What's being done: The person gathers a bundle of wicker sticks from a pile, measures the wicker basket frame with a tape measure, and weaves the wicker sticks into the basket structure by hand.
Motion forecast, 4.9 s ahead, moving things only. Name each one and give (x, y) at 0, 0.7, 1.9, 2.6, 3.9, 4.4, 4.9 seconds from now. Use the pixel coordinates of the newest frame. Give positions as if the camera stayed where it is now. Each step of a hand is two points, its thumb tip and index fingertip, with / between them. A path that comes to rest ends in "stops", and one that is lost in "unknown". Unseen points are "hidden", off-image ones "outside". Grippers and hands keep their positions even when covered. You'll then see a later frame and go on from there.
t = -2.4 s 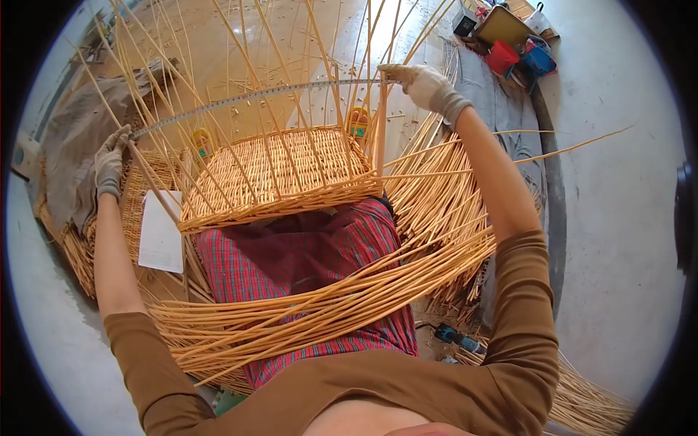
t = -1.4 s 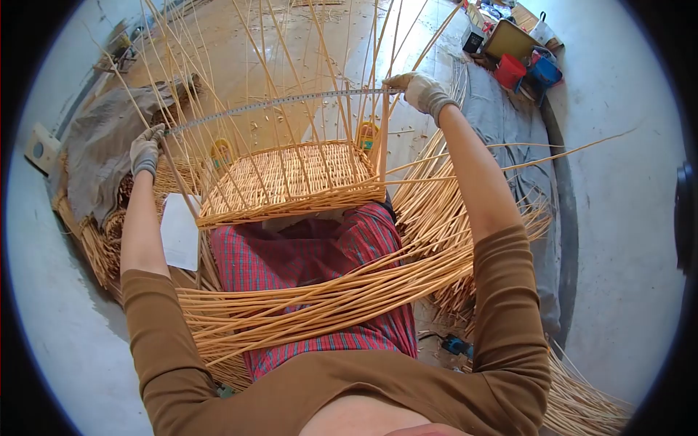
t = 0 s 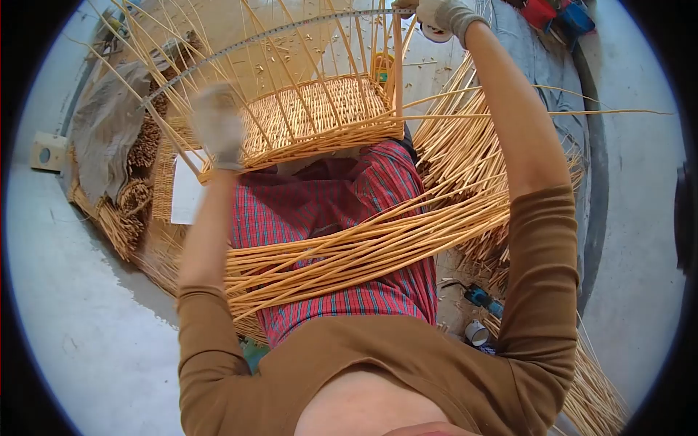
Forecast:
wicker basket frame: (305, 122) (316, 117) (298, 122) (303, 110) (286, 121) (288, 126) (280, 124)
tape measure: (435, 29) (410, 25) (392, 254) stops
left hand: (232, 99)/(230, 88) (414, 120)/(409, 109) (392, 114)/(397, 102) (322, 85)/(332, 94) (294, 152)/(297, 128) (296, 150)/(298, 133) (325, 149)/(326, 130)
right hand: (412, 14)/(395, 4) (399, 29)/(386, 18) (376, 139)/(379, 137) (375, 115)/(396, 106) (337, 98)/(348, 80) (332, 54)/(325, 69) (308, 102)/(307, 106)

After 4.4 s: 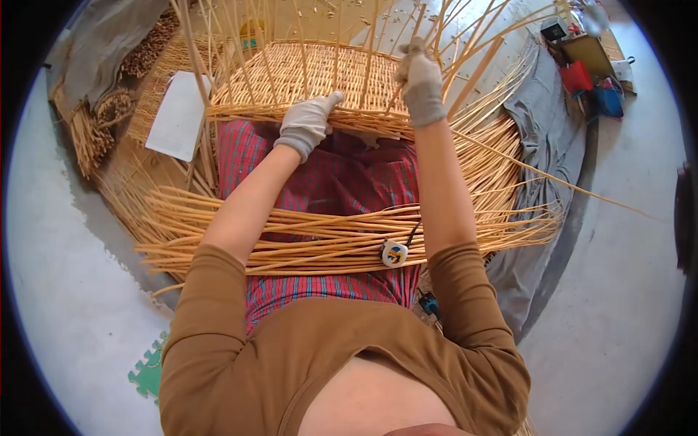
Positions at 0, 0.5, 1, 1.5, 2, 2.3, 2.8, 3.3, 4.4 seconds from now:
wicker basket frame: (322, 85) (312, 80) (305, 81) (308, 92) (320, 88) (320, 88) (320, 88) (320, 88) (321, 81)
wicker stick: hidden hidden hidden hidden (374, 213) (355, 225) (304, 215) (480, 151) (497, 130)
left hand: (328, 116)/(336, 99) (357, 126)/(365, 108) (354, 122)/(369, 102) (329, 115)/(339, 101) (359, 224)/(353, 216) (354, 227)/(353, 226) (205, 191)/(203, 187) (304, 121)/(305, 111) (350, 94)/(346, 100)
right hand: (417, 41)/(401, 51) (368, 74)/(361, 77) (369, 57)/(358, 61) (330, 66)/(321, 77) (400, 200)/(398, 196) (349, 173)/(337, 189) (356, 251)/(351, 239) (471, 153)/(478, 148) (417, 119)/(419, 120)

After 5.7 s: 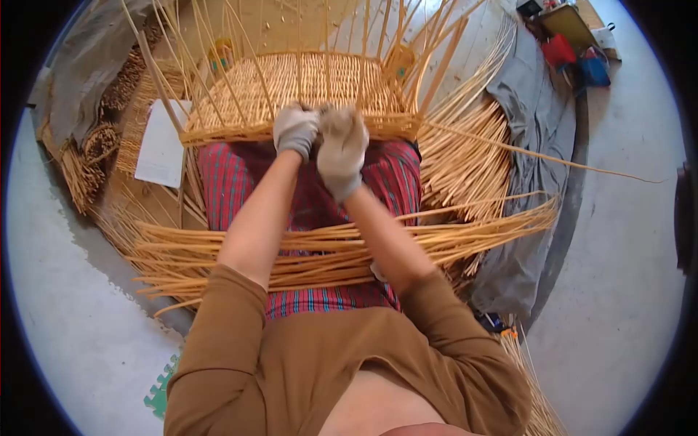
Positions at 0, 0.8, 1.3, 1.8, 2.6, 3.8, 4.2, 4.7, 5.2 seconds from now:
wicker basket frame: (300, 96) (308, 90) (309, 96) (296, 102) (254, 107) (269, 96) (265, 96) (266, 98) (292, 88)
wicker stick: (365, 60) (403, 9) (517, 111) (460, 145) (442, 127) (442, 127) (442, 127) (442, 127) hidden
wicker stick: hidden hidden hidden hidden (354, 148) (432, 112) (272, 11) (442, 91) (477, 116)
left hand: (323, 108)/(310, 114) (377, 109)/(370, 115) (375, 100)/(363, 107) (318, 131)/(315, 117) (216, 189)/(221, 183) (289, 115)/(288, 115) (288, 109)/(287, 114) (298, 107)/(290, 117) (339, 106)/(333, 104)
right hand: (338, 116)/(329, 122) (402, 58)/(409, 35) (478, 110)/(463, 109) (368, 195)/(362, 190) (360, 184)/(363, 171) (365, 111)/(364, 109) (275, 32)/(267, 9) (389, 98)/(368, 110) (432, 111)/(430, 113)

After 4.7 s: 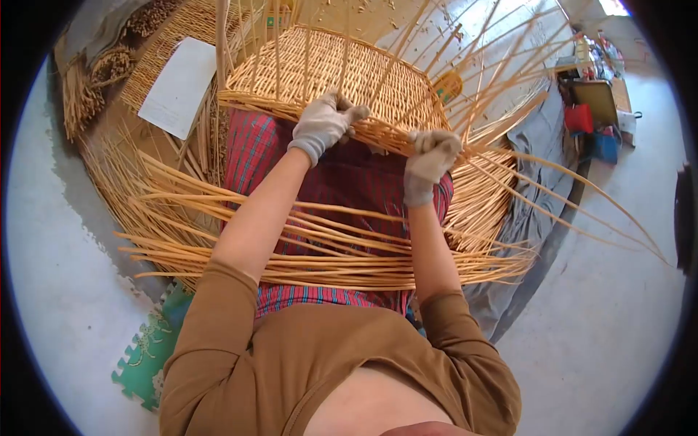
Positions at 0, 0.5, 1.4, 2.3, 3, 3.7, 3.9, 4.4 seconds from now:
wicker basket frame: (336, 85) (365, 85) (377, 95) (384, 104) (385, 116) (344, 96) (343, 91) (334, 84)
wicker stick: (507, 154) (517, 177) (530, 178) (489, 143) hidden hidden hidden hidden
wicker stick: hidden hidden hidden hidden hidden (476, 197) (476, 187) (461, 140)
left hand: (366, 108)/(351, 113) (400, 120)/(391, 113) (422, 109)/(408, 90) (457, 141)/(449, 143) (426, 158)/(434, 143) (299, 163)/(305, 158) (261, 77)/(265, 79) (327, 94)/(325, 99)
right hand: (461, 139)/(437, 140) (486, 162)/(483, 162) (486, 162)/(483, 153) (499, 133)/(504, 128) (489, 164)/(500, 153) (440, 205)/(453, 174) (464, 171)/(471, 170) (436, 129)/(438, 132)

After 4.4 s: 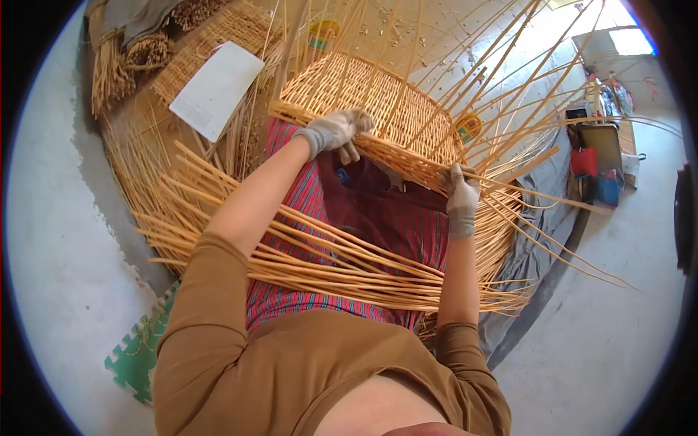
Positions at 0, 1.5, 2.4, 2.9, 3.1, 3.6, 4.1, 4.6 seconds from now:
wicker basket frame: (373, 114) (408, 120) (404, 122) (419, 134) (407, 128) (407, 133) (389, 129) (398, 129)
wicker stick: (480, 179) (508, 197) (507, 190) (525, 204) (520, 202) (518, 201) hidden hidden
left hand: (370, 124)/(365, 128) (390, 116)/(373, 102) (413, 148)/(407, 147) (417, 128)/(409, 127) (452, 170)/(445, 166) (459, 162)/(447, 168) (433, 152)/(429, 133) (359, 197)/(362, 186)
right hand: (458, 168)/(459, 170) (468, 175)/(474, 175) (496, 178)/(487, 168) (500, 190)/(499, 189) (492, 203)/(504, 202) (511, 209)/(517, 199) (446, 170)/(447, 162) (395, 403)/(393, 402)

